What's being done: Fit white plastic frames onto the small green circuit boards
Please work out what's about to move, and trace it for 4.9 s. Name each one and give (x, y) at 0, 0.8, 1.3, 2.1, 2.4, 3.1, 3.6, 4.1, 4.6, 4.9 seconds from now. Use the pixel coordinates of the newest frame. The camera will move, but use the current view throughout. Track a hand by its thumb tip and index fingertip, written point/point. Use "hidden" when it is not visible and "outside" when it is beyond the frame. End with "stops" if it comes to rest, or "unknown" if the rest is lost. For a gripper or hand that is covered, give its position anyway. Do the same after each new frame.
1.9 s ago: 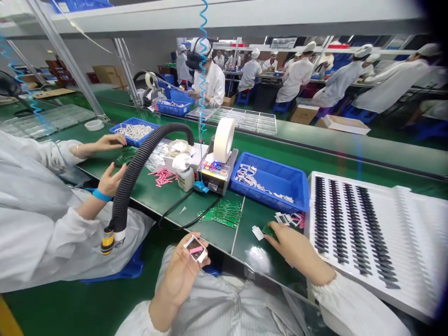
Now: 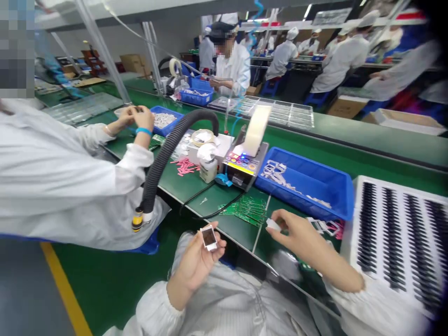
white plastic frame with dark screen: (209, 238) (148, 236) (136, 237) (268, 283) (286, 291) (160, 257) (140, 245) (164, 251) (279, 299) (306, 305)
small white backing plate: (273, 225) (150, 242) (162, 258) (317, 275) (354, 282) (173, 236) (150, 237) (171, 256) (317, 311) (324, 315)
left hand: (200, 229)/(211, 224) (143, 233)/(150, 230) (133, 233)/(139, 230) (260, 260)/(281, 276) (274, 260)/(301, 290) (158, 251)/(165, 247) (140, 243)/(141, 239) (158, 242)/(165, 244) (267, 263)/(292, 294) (303, 269)/(323, 302)
right hand: (268, 227)/(268, 225) (150, 233)/(145, 239) (163, 246)/(160, 253) (332, 287)/(308, 262) (382, 286)/(336, 260) (171, 237)/(173, 241) (143, 232)/(142, 238) (165, 268)/(162, 252) (320, 312)/(312, 298) (327, 296)/(313, 297)

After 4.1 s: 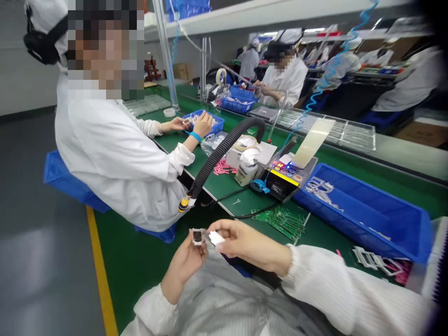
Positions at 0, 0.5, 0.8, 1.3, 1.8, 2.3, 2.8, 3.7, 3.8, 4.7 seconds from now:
small green circuit board: (343, 275) (343, 275) (343, 275) (343, 275) (343, 275) (343, 275) (343, 275) (315, 266) (313, 268) (316, 300)
white plastic frame with dark screen: (197, 237) (333, 303) (365, 320) (341, 304) (330, 287) (333, 288) (326, 297) hidden hidden hidden
small white backing plate: (216, 239) (384, 321) (393, 329) (343, 307) (330, 287) (334, 289) (326, 298) hidden hidden hidden
pink rubber connector strip: (339, 253) (339, 253) (339, 253) (339, 253) (320, 262) (301, 271) (281, 281) hidden hidden hidden
left hand: (193, 229)/(199, 231) (323, 267)/(348, 305) (364, 284)/(387, 325) (342, 287)/(352, 300) (325, 270)/(337, 278) (337, 277)/(343, 282) (330, 281)/(333, 295) (331, 272)/(322, 266) (330, 273)/(323, 265) (344, 279)/(350, 292)
right hand: (213, 246)/(207, 234) (387, 326)/(381, 306) (396, 315)/(380, 309) (364, 309)/(345, 292) (349, 252)/(344, 255) (353, 279)/(344, 281) (342, 272)/(327, 271) (339, 281)/(336, 264) (347, 287)/(339, 262) (371, 318)/(361, 310)

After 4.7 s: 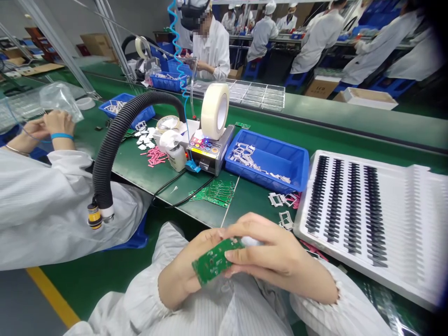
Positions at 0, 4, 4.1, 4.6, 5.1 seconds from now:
stack of small dark glass screens: hidden hidden hidden (411, 265) (383, 298)
left hand: (230, 235)/(235, 244) (232, 211)/(235, 209) (233, 214)/(235, 211) (285, 241)/(292, 239) (405, 313)/(390, 310)
right hand: (235, 266)/(228, 262) (423, 235)/(405, 227) (405, 268)/(394, 263) (415, 275)/(419, 282) (402, 278)/(394, 279)

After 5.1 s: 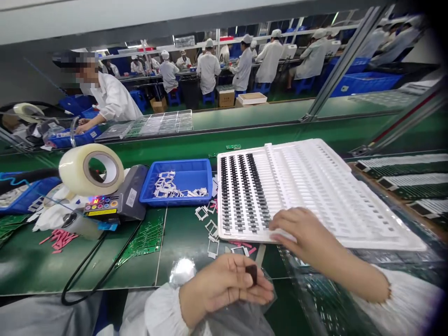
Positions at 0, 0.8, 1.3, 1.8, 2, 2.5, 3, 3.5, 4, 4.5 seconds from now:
stack of small dark glass screens: (251, 274) (254, 279) (219, 302) (208, 285) (206, 275) (217, 278) (220, 270) (217, 267) (206, 267) (204, 282)
right hand: (270, 239)/(270, 242) (259, 283)/(262, 277) (209, 307)/(205, 283) (270, 221)/(269, 220) (270, 216)/(273, 220) (217, 265)/(219, 265) (270, 213)/(270, 216) (220, 259)/(219, 255) (202, 279)/(193, 252) (198, 298)/(190, 271)

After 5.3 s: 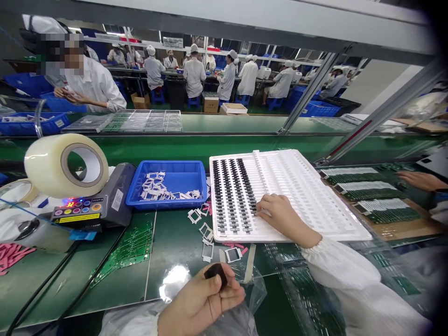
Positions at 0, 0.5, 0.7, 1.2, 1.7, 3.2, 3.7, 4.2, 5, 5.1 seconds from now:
stack of small dark glass screens: (216, 275) (226, 285) (222, 280) (218, 269) (218, 265) (218, 295) (219, 280) (228, 285) (213, 268) (213, 265)
left hand: (220, 274)/(229, 271) (229, 283)/(243, 279) (224, 273)/(237, 277) (224, 266)/(231, 266) (224, 263)/(234, 262) unknown
right hand: (260, 210)/(261, 213) (234, 282)/(236, 281) (246, 227)/(243, 224) (257, 207)/(255, 208) (249, 247)/(254, 248) (211, 313)/(191, 266) (257, 206)/(255, 206) (245, 291)/(243, 280) (257, 201)/(257, 204) (249, 221)/(253, 223)

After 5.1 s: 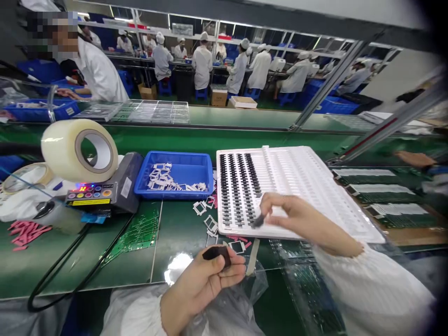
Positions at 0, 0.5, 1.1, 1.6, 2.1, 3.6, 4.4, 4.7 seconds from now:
stack of small dark glass screens: (218, 255) (216, 260) (220, 262) (216, 260) (219, 264) (175, 298) (168, 213) (159, 207)
left hand: (225, 255)/(232, 253) (225, 263)/(228, 249) (233, 265)/(233, 258) (227, 260)/(230, 255) (227, 267)/(233, 260) (172, 331)/(202, 281) (159, 233)/(158, 215) (154, 242)/(154, 226)
right hand: (256, 215)/(259, 217) (222, 290)/(203, 245) (255, 207)/(249, 197) (262, 196)/(264, 197) (228, 259)/(227, 248) (197, 329)/(167, 284) (170, 222)/(168, 206) (162, 214)/(158, 199)

